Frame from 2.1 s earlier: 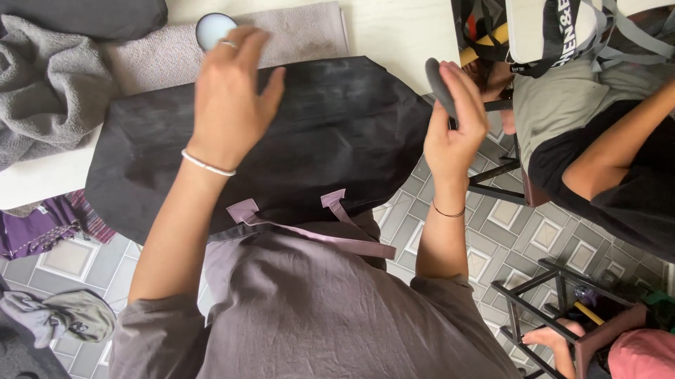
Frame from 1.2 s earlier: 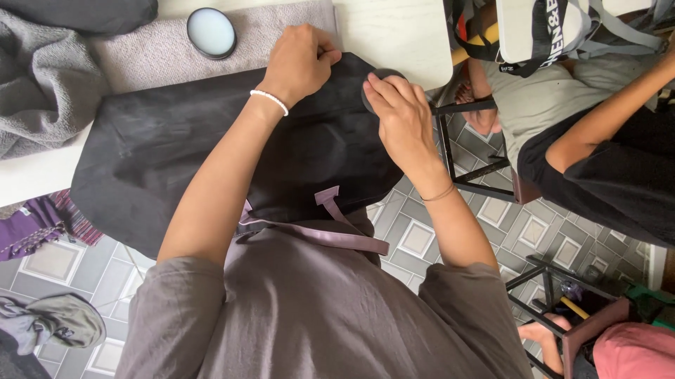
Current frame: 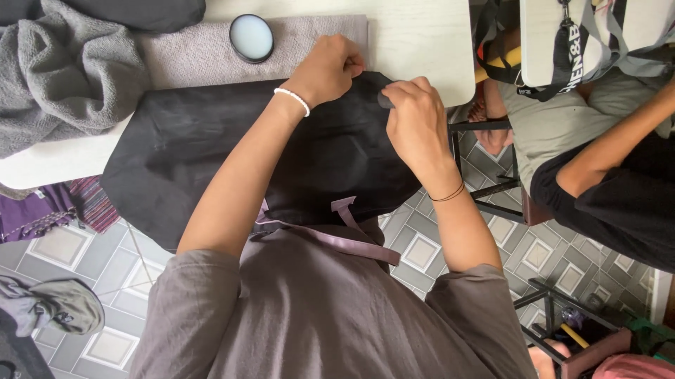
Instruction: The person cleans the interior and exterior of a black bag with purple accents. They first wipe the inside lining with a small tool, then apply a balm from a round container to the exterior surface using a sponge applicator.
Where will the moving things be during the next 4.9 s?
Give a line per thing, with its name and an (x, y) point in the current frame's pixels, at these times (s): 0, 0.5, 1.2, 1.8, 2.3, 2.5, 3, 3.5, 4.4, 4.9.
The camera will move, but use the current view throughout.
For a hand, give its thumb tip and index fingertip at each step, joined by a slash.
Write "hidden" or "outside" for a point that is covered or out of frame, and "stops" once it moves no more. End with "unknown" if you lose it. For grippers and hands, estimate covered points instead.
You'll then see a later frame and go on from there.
round dark gray sponge applicator: (399, 100) (413, 121) (428, 123) (429, 123) (370, 120) (336, 127) (407, 126) (235, 116) (179, 125) (271, 110)
left hand: (352, 69)/(359, 70) (349, 70)/(357, 70) (351, 68)/(357, 68) (349, 69)/(357, 70) (346, 69)/(354, 68) (348, 69)/(355, 69) (347, 62)/(354, 51) (147, 133)/(135, 119) (125, 175)/(114, 171) (115, 181)/(111, 187)
right hand: (398, 106)/(387, 95) (408, 132)/(398, 113) (422, 133)/(413, 115) (421, 131)/(413, 114) (351, 127)/(353, 111) (329, 132)/(323, 115) (403, 136)/(394, 117) (233, 142)/(219, 132) (188, 149)/(164, 138) (271, 120)/(257, 116)

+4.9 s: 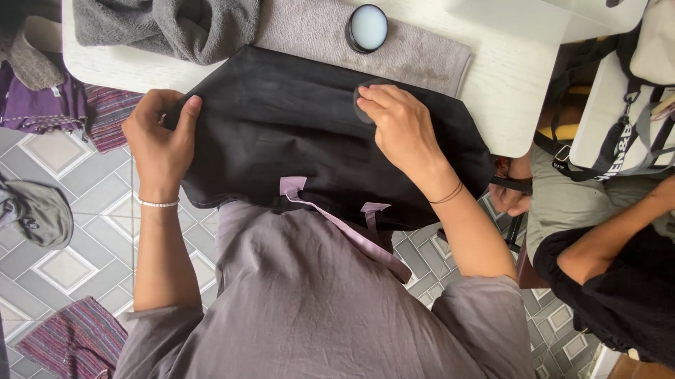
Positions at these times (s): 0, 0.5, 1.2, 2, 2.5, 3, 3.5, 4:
round dark gray sponge applicator: (376, 101) (227, 95) (292, 95) (315, 85) (246, 101) (350, 110) (290, 81) (433, 122)
left hand: (191, 100)/(182, 104) (205, 131)/(204, 114) (193, 121)/(201, 129) (189, 109)/(200, 116) (169, 105)/(193, 127) (176, 114)/(193, 129) (204, 94)/(203, 101) (200, 100)/(199, 104)
right hand: (371, 109)/(358, 100) (226, 122)/(204, 107) (287, 109)/(270, 103) (303, 96)/(292, 85) (240, 112)/(225, 105) (346, 118)/(330, 117) (282, 106)/(268, 89) (428, 134)/(415, 121)

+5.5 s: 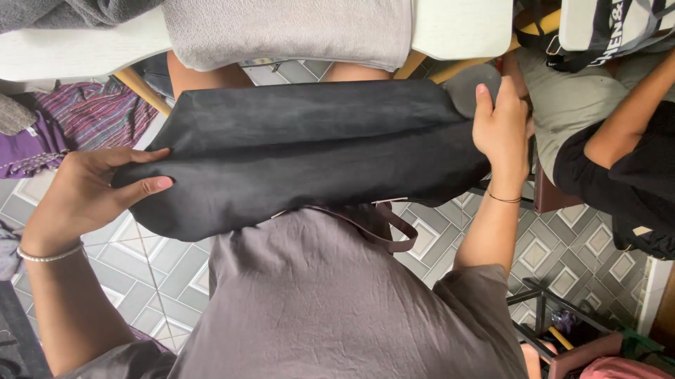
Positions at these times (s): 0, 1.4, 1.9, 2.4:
black bag with purple straps: (311, 158) (320, 147) (425, 133) (510, 122)
round dark gray sponge applicator: (471, 91) (416, 171) hidden hidden
left hand: (164, 184)/(159, 149) (41, 93)/(56, 85) (261, 170)/(267, 135) (277, 191)/(271, 134)
right hand: (485, 88)/(500, 84) (455, 149)/(430, 145) unknown

